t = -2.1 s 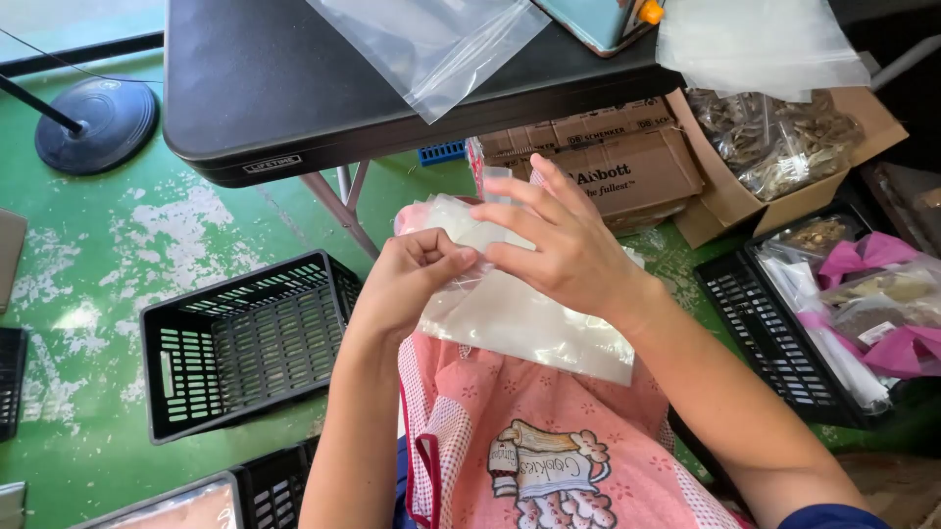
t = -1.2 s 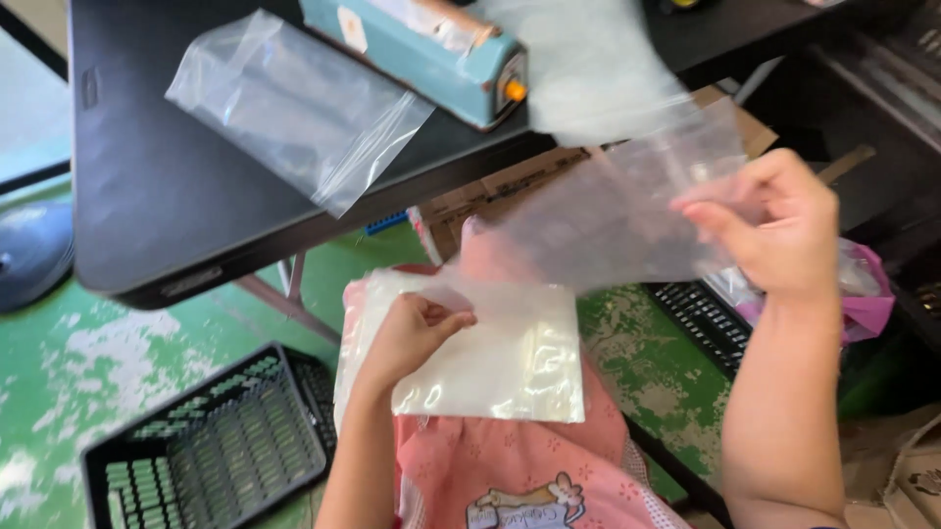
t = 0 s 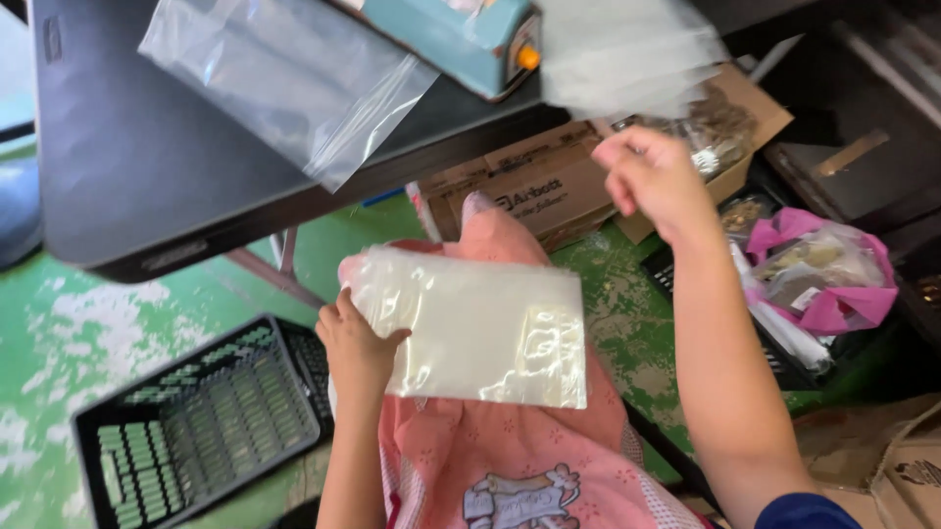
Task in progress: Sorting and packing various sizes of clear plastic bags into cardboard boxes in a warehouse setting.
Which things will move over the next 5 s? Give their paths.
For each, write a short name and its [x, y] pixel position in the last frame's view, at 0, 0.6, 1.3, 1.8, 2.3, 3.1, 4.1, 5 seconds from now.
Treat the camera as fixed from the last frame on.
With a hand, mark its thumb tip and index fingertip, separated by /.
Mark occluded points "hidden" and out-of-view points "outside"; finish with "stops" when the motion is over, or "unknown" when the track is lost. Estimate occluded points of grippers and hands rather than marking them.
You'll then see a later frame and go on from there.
clear zip bag: [470, 329] [439, 326] [449, 329] [450, 330] [447, 330] [440, 336] [857, 61] [632, 68]
left hand: [407, 335]/[346, 293] [310, 330]/[320, 320] [350, 320]/[362, 318] [351, 326]/[367, 324] [376, 340]/[371, 338] [393, 323]/[391, 310] [501, 244]/[507, 241] [374, 334]/[341, 314]
right hand: [608, 148]/[597, 152] [474, 270]/[464, 270] [410, 328]/[402, 233] [411, 261]/[407, 254] [408, 268]/[419, 264] [425, 300]/[454, 291] [909, 122]/[939, 89] [528, 242]/[532, 228]

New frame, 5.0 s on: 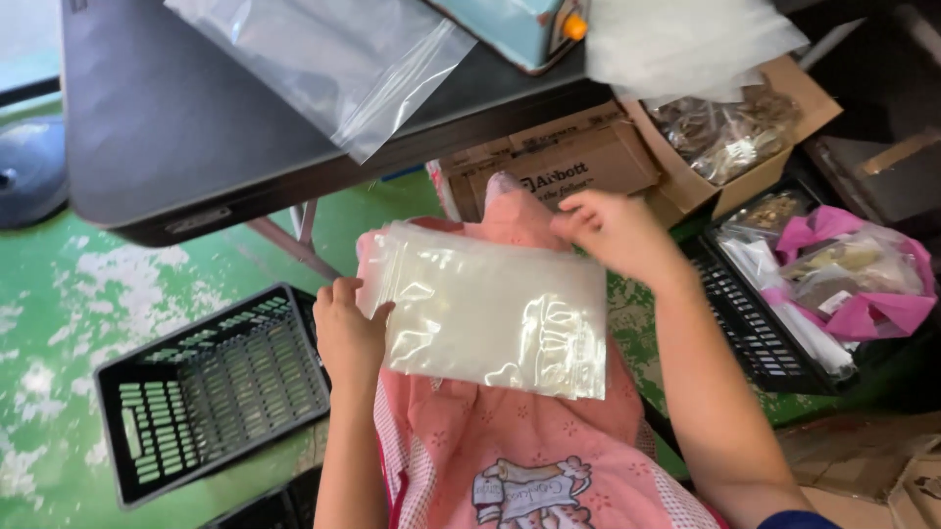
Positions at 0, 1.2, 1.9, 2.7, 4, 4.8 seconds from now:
clear zip bag: [488, 313] [467, 333] [459, 332] [458, 326] [741, 260] [683, 63]
left hand: [389, 309]/[358, 287] [391, 322]/[399, 318] [432, 321]/[422, 287] [416, 298]/[422, 294] [490, 324]/[489, 328] [420, 324]/[362, 267]
right hand: [555, 225]/[559, 211] [449, 283]/[431, 218] [447, 278]/[468, 276] [479, 272]/[459, 252] [801, 244]/[786, 224] [541, 251]/[538, 238]

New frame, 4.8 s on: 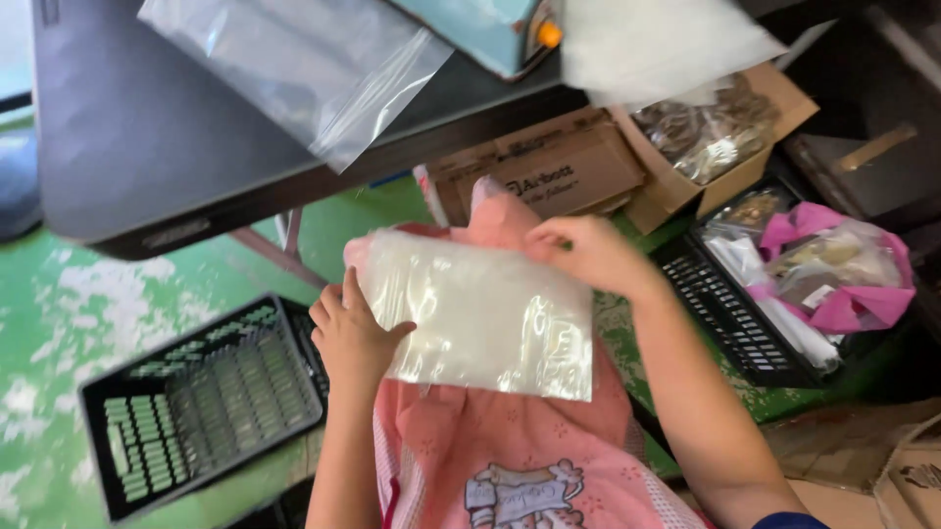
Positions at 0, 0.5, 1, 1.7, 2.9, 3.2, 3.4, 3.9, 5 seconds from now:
clear zip bag: [478, 316] [462, 319] [438, 309] [444, 343] [393, 337] [393, 337] [394, 338] [440, 352] [453, 256]
left hand: [410, 330]/[350, 275] [381, 323]/[362, 316] [326, 298]/[332, 295] [427, 307]/[420, 319] [418, 287]/[427, 298] [419, 286]/[428, 297] [421, 283]/[427, 294] [403, 275]/[406, 283] [341, 287]/[325, 283]
right hand: [528, 254]/[526, 241] [457, 315]/[452, 260] [486, 266]/[483, 267] [421, 297]/[434, 301] [420, 299]/[428, 293] [425, 297]/[434, 294] [431, 299]/[447, 294] [440, 324]/[462, 314] [554, 193]/[561, 214]

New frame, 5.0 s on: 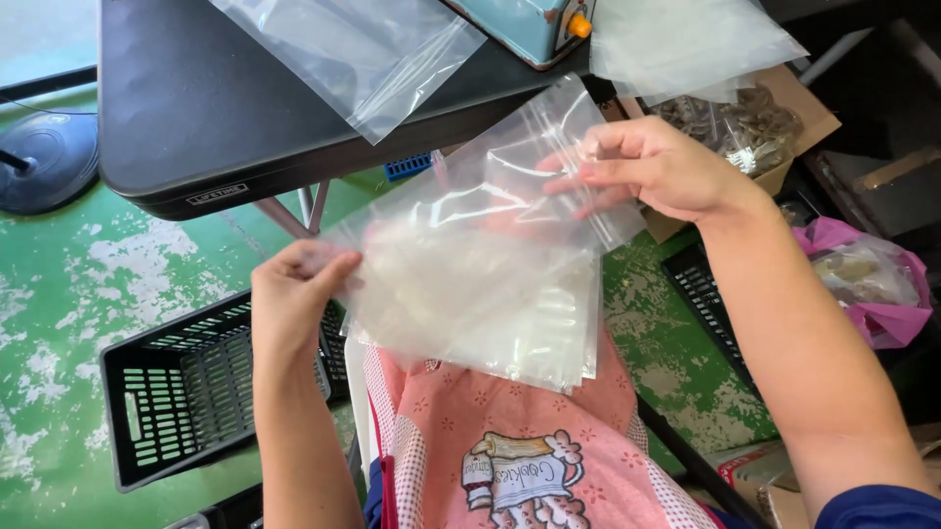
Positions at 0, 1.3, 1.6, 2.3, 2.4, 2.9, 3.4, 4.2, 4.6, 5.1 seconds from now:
clear zip bag: [478, 223] [470, 234] [470, 230] [472, 245] [473, 243] [472, 237] [451, 228] [485, 274] [473, 263] [468, 253]
left hand: [367, 255]/[351, 250] [329, 244]/[346, 254] [321, 247]/[330, 268] [333, 244]/[345, 264] [356, 255]/[349, 267] [356, 251]/[348, 267] [331, 268]/[321, 275] [505, 229]/[505, 232] [479, 216]/[475, 225] [436, 272]/[445, 261]
right hand: [577, 170]/[583, 191] [573, 260]/[556, 210] [588, 266]/[560, 204] [600, 265]/[567, 216] [601, 266]/[569, 217] [603, 261]/[572, 206] [568, 224]/[574, 221] [516, 225]/[520, 236] [529, 234]/[524, 243] [572, 231]/[562, 220]

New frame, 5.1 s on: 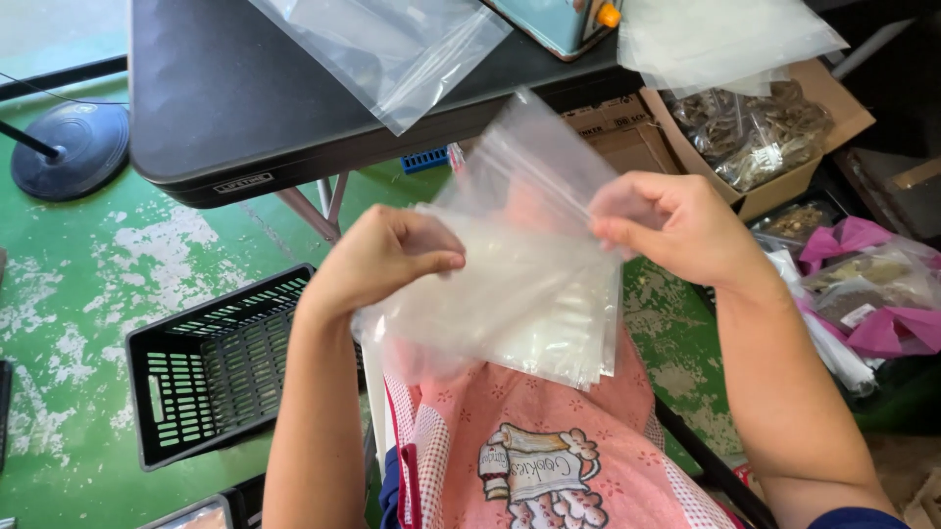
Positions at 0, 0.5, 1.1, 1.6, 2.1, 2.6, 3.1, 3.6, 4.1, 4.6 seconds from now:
clear zip bag: [493, 247] [428, 22] [412, 72] stops
clear zip bag: hidden [493, 296] [493, 296] [497, 291] [480, 282] [485, 300] [433, 303] [438, 297] [455, 297] [464, 306]
left hand: [457, 265]/[466, 254] [277, 187]/[209, 146] [428, 291]/[383, 251] [423, 278]/[415, 278] [386, 274]/[409, 275] [442, 274]/[437, 277] [439, 263]/[439, 268] [439, 258]/[443, 265] [432, 227]/[434, 234] [449, 227]/[459, 235]
right hand: [595, 227]/[585, 216] [555, 49]/[552, 26] [550, 214]/[545, 194] [540, 287]/[550, 229] [506, 250]/[499, 195] [446, 280]/[467, 270] [449, 277]/[464, 265] [454, 264]/[464, 261] [469, 270]/[488, 274] [509, 251]/[518, 252]

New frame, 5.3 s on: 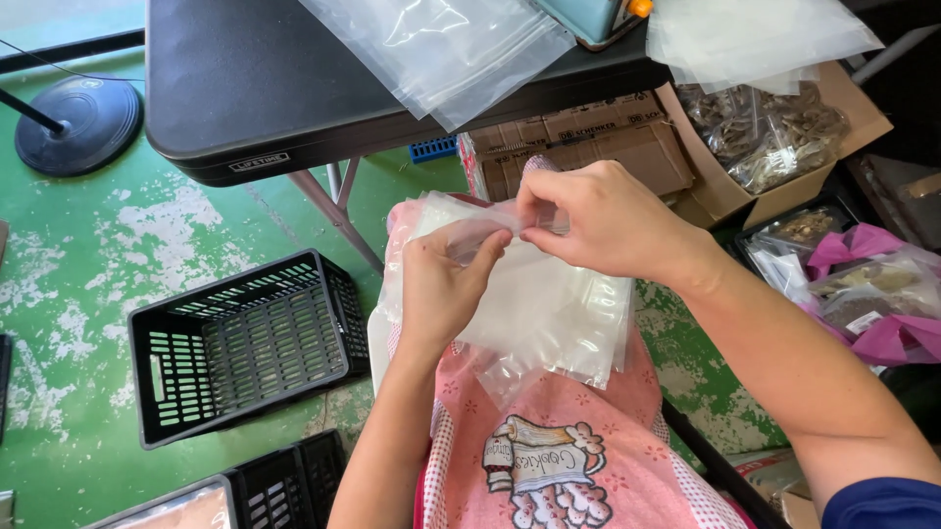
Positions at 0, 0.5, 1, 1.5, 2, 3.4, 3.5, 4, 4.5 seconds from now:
clear zip bag: [507, 301] [508, 299] [506, 296] [502, 296] [505, 298] [474, 282] [505, 258] [560, 210] [545, 236]
left hand: [512, 234]/[512, 231] [469, 199]/[496, 222] [482, 238]/[484, 241] [467, 216]/[467, 227] [484, 225]/[482, 234] [514, 168]/[522, 191] [524, 187]/[505, 164] [449, 230]/[423, 208] [406, 218]/[403, 221]
right hand: [528, 233]/[535, 226] [521, 220]/[534, 222] [500, 224]/[514, 228] [493, 251]/[500, 239] [517, 228]/[514, 208] [532, 249]/[571, 252] [549, 225]/[553, 234] [692, 183]/[660, 194] [665, 283]/[627, 188]

